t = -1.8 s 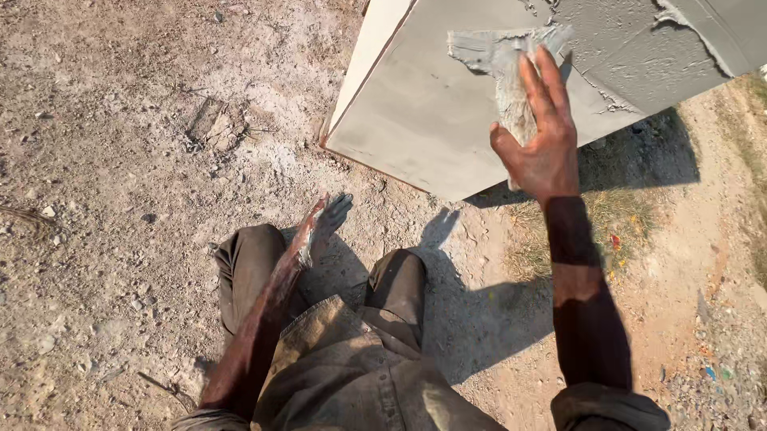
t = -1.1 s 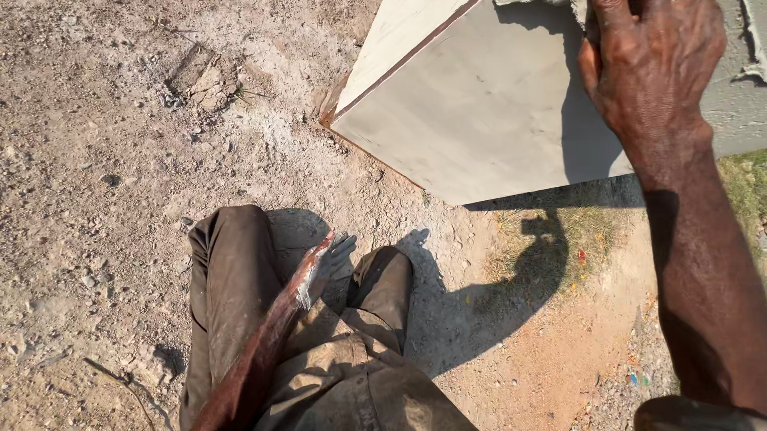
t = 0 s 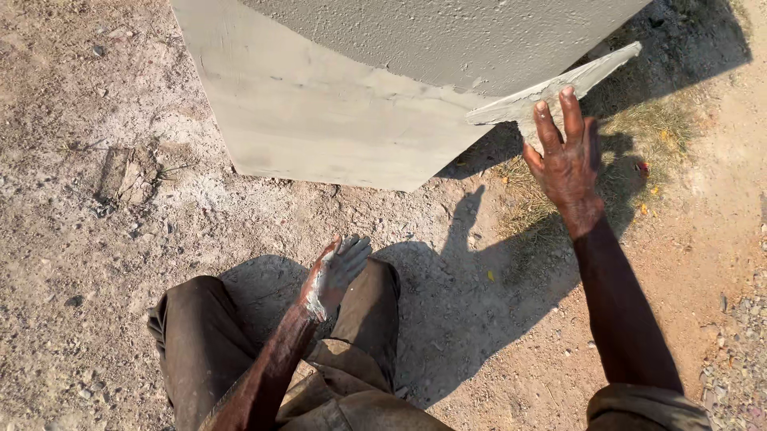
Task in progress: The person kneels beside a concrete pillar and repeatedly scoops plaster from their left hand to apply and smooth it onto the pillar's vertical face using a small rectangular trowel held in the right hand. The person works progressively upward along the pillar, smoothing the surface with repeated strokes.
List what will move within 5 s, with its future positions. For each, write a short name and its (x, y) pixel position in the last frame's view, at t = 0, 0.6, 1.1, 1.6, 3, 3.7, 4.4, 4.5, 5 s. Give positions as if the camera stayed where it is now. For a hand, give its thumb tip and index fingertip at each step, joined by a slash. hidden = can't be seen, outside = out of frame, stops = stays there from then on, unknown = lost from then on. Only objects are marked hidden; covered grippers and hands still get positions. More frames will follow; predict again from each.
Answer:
plaster-coated T-shaped trowel: (549, 102) (324, 221) (377, 189) (513, 147) outside (646, 99) (363, 246) (349, 244) (342, 205)
left hand: (333, 234)/(362, 229) (230, 157)/(305, 127) (227, 113)/(304, 99) (193, 198)/(262, 172) (237, 217)/(283, 199) (414, 116)/(479, 133) (224, 195)/(299, 182) (249, 198)/(315, 191) (238, 226)/(283, 205)
right hand: (525, 144)/(542, 105) (322, 254)/(328, 205) (424, 145)/(398, 131) (513, 166)/(515, 144) outside (644, 157)/(654, 87) (361, 258)/(358, 227) (354, 254)/(345, 241) (362, 232)/(342, 202)

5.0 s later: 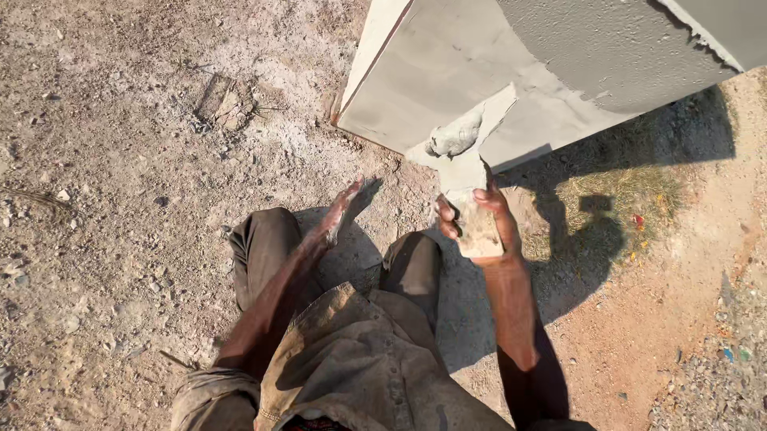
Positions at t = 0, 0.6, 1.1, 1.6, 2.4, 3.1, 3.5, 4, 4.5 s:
plaster-coated T-shaped trowel: (465, 168) outside (510, 45) (595, 121) (407, 218) (435, 214) (562, 186) outside outside
left hand: (342, 170)/(369, 166) (341, 201)/(369, 205) (336, 217)/(353, 217) (350, 221)/(363, 215) (383, 152)/(423, 158) (341, 154)/(399, 150) (308, 154)/(364, 139) (296, 165)/(345, 146) (289, 173)/(332, 155)
right hand: (479, 193)/(463, 166) (530, 45)/outside (541, 92)/(521, 48) (592, 158)/(588, 131) (403, 258)/(416, 214) (460, 231)/(431, 222) (568, 202)/(560, 175) outside outside

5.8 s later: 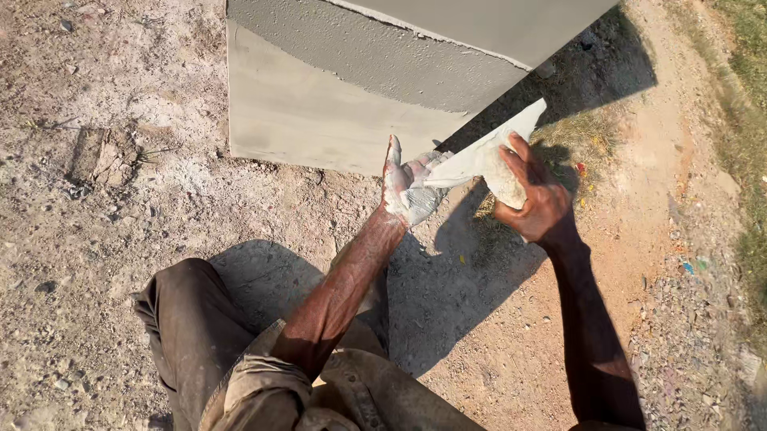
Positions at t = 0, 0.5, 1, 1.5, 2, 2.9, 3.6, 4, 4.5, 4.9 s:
plaster-coated T-shaped trowel: (494, 158) (335, 242) (316, 291) (324, 56) (313, 50) (461, 127) (336, 221) (307, 221) (394, 216) (362, 38)
left hand: (382, 127)/(445, 139) (196, 191)/(259, 169) (244, 194)/(304, 189) (206, 233)/(255, 215) (232, 251)/(273, 237) (266, 256)/(285, 251) (306, 154)/(358, 155) (139, 201)/(214, 151) (188, 201)/(252, 168) (172, 228)/(225, 195)
right hand: (498, 196)/(500, 148) (335, 264)/(333, 228) (346, 275)/(320, 285) (364, 99)/(327, 51) (360, 70)/(309, 33) (468, 154)/(453, 134) (343, 262)/(348, 215) (322, 253)/(320, 209) (413, 227)/(384, 213) (380, 100)/(367, 34)

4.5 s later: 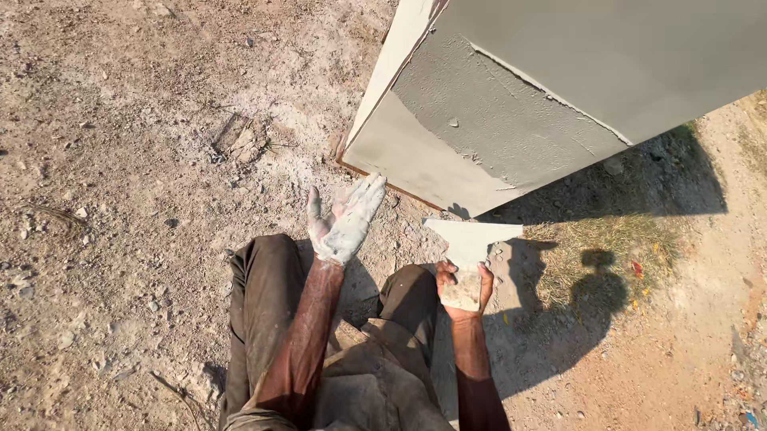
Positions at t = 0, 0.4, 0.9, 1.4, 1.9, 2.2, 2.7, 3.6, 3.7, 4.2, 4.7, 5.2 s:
plaster-coated T-shaped trowel: (467, 249) (490, 96) (462, 62) (447, 84) (537, 143) (613, 190) (401, 253) (433, 176) (429, 145) (444, 121) (444, 141) (512, 189)
left hand: (313, 186)/(367, 174) (292, 204)/(337, 191) (279, 207)/(324, 192) (286, 215)/(327, 204) (307, 221)/(344, 217) (353, 218)/(386, 221) (369, 205)/(415, 204) (289, 190)/(330, 194) (293, 202)/(331, 205) (294, 226)/(329, 224) (295, 235)/(330, 233) (308, 237)/(336, 243)
right hand: (484, 263)/(458, 244) (486, 147)/(499, 94) (484, 104)/(471, 57) (475, 108)/(460, 68) (562, 175)/(549, 143) (611, 232)/(612, 191) (404, 297)/(415, 257) (428, 216)/(439, 179) (442, 185)/(441, 142) (456, 145)/(433, 115) (477, 166)/(453, 141) (509, 218)/(508, 194)

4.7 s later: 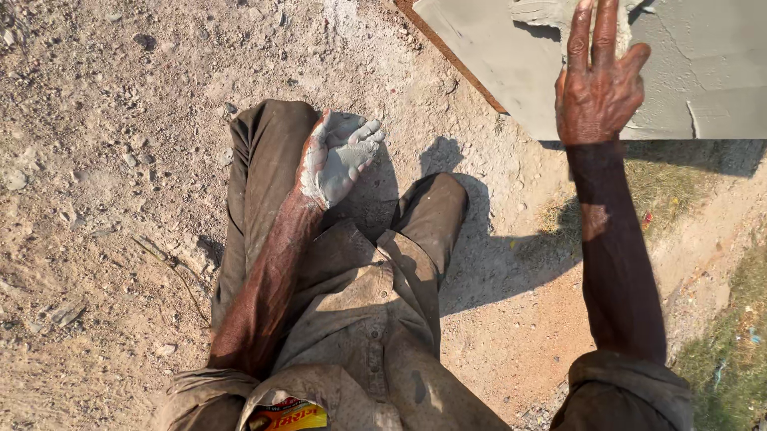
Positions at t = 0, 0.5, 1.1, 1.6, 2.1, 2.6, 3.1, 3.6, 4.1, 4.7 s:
plaster-coated T-shaped trowel: (573, 14) (613, 114) (550, 166) (434, 214) (514, 39) (532, 14) (524, 44) (563, 113) (546, 154) (414, 160)
left hand: (325, 103)/(370, 113) (342, 112)/(373, 125) (416, 108)/(439, 118) (434, 114)/(454, 113) (342, 101)/(386, 102) (333, 105)/(384, 106) (341, 126)/(381, 130) (352, 144)/(372, 154) (435, 142)/(442, 154) (377, 68)/(451, 55)
right hand: (594, 70)/(591, 21) (582, 147)/(608, 122) (522, 186)/(565, 160) (475, 209)/(442, 207) (510, 93)/(540, 37) (538, 48)/(533, 2) (531, 71)/(525, 32) (550, 141)/(561, 115) (517, 171)/(559, 148) (406, 202)/(429, 155)

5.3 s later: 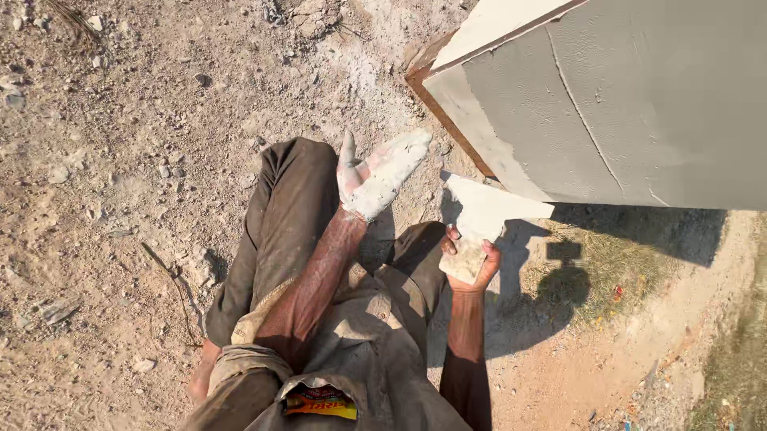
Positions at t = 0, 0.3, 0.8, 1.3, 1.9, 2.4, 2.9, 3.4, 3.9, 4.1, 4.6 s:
plaster-coated T-shaped trowel: (482, 220) (457, 138) (588, 70) (513, 171) (636, 82) (600, 50) (611, 86) (670, 226) (457, 238) (407, 240) (414, 233)
left hand: (348, 128)/(417, 130) (317, 126)/(371, 117) (322, 118)/(374, 111) (403, 101)/(461, 98) (353, 123)/(400, 130) (352, 137)/(388, 141) (349, 140)/(384, 147) (390, 156)/(421, 174) (443, 167)/(482, 195) (386, 143)/(418, 155) (414, 151)/(428, 170)
right hand: (484, 238)/(473, 207) (477, 177)/(467, 140) (623, 124)/(602, 71) (534, 201)/(513, 179) (601, 146)/(641, 95) (603, 114)/(612, 55) (603, 146)/(616, 96) (655, 265)/(663, 231) (445, 269)/(471, 233) (396, 258)/(417, 227) (429, 242)/(413, 232)

